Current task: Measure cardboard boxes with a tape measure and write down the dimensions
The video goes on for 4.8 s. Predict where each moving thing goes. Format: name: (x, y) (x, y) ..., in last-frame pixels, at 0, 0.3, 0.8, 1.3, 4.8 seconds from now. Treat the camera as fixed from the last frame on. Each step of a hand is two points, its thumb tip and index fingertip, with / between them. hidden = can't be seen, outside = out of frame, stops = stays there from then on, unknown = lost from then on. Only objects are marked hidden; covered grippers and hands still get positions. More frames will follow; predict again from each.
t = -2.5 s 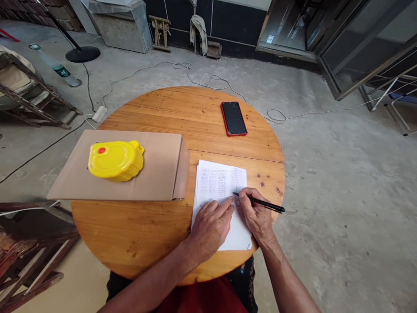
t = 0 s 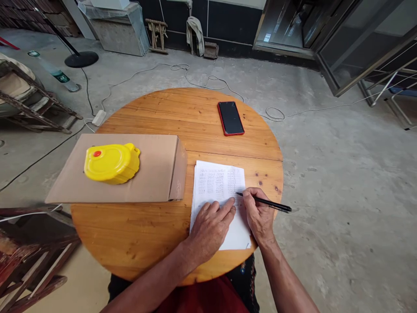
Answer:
black pen: (263, 201) (262, 201) (260, 200) (260, 200) (210, 201)
right hand: (246, 192)/(243, 197) (245, 192)/(242, 197) (245, 192)/(242, 196) (245, 192)/(242, 197) (243, 197)/(231, 180)

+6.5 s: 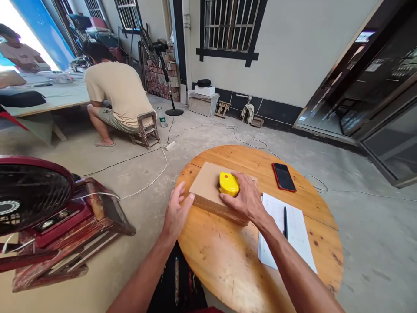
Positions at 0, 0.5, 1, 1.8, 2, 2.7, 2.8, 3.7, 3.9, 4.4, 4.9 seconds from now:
yellow tape measure: (229, 183) (286, 223) (298, 251) (262, 311) outside outside (317, 307) (310, 220) (319, 225) (314, 222) (319, 224)
brown cardboard box: (220, 194) (228, 207) (235, 222) (243, 224) stops
left hand: (191, 194)/(185, 184) (198, 207)/(198, 191) (204, 240)/(199, 221) (240, 295)/(238, 282) (236, 293)/(232, 288) (209, 245)/(208, 226) (210, 243)/(210, 221) (211, 195)/(207, 190) (211, 195)/(206, 190) (213, 194)/(208, 188) (212, 198)/(206, 192)
right hand: (224, 194)/(231, 174) (289, 225)/(284, 213) (306, 256)/(300, 239) outside/(249, 279) outside/(245, 292) outside/(278, 280) outside/(280, 273) (329, 222)/(315, 203) (333, 235)/(304, 215) (324, 234)/(293, 217) (326, 235)/(295, 223)

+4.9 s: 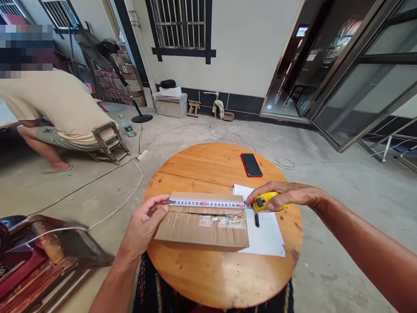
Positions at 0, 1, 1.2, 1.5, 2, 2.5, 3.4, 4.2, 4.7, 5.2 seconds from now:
yellow tape measure: (266, 202) (269, 214) (270, 214) (269, 212) (280, 245) (258, 263) (250, 279) hidden hidden (215, 255)
brown cardboard box: (203, 221) (203, 221) (203, 221) (203, 221) (198, 199) (196, 198) (197, 199) (191, 174) (192, 191) (192, 191)
left hand: (170, 204)/(168, 199) (173, 205)/(171, 199) (165, 208)/(163, 199) (178, 241)/(184, 230) (180, 226)/(186, 219) (179, 224)/(186, 219) (179, 225)/(185, 221) (191, 162)/(190, 155) (202, 175)/(202, 167) (164, 195)/(165, 183)
right hand: (269, 210)/(250, 206) (272, 224)/(252, 218) (273, 224)/(251, 219) (271, 223)/(250, 217) (274, 241)/(255, 224) (247, 263)/(234, 238) (236, 281)/(226, 251) unknown

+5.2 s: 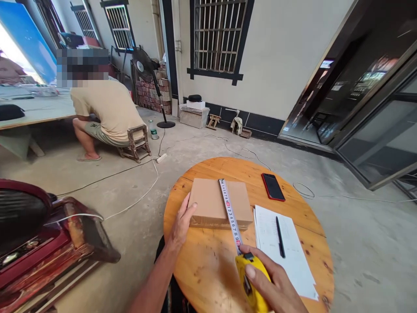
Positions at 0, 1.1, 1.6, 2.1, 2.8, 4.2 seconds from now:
yellow tape measure: (253, 278) (244, 288) (260, 311) (244, 308) (234, 226) (213, 194)
left hand: (195, 202)/(195, 191) (200, 209)/(198, 195) (187, 207)/(181, 193) (190, 217)/(188, 208) (193, 244)/(198, 234) (205, 256)/(197, 235)
right hand: (250, 261)/(242, 247) (240, 272)/(233, 253) outside/(236, 277) unknown

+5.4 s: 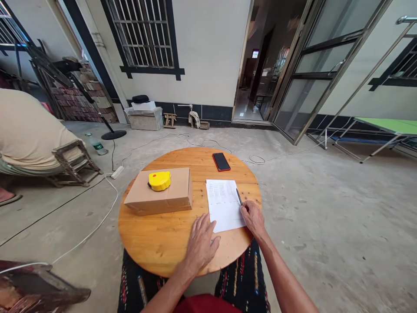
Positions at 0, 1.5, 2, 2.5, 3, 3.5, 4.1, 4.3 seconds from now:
black pen: (241, 202) (248, 217) (233, 197) (218, 197) (215, 199) (213, 202) stops
left hand: (215, 236)/(216, 223) (205, 245)/(208, 241) (203, 226)/(208, 221) (205, 229)/(210, 223) (206, 229)/(211, 220) stops
right hand: (244, 207)/(243, 210) (255, 209)/(245, 206) (233, 195)/(230, 197) (215, 198)/(213, 201) (210, 202)/(210, 207) (209, 205)/(208, 210) stops

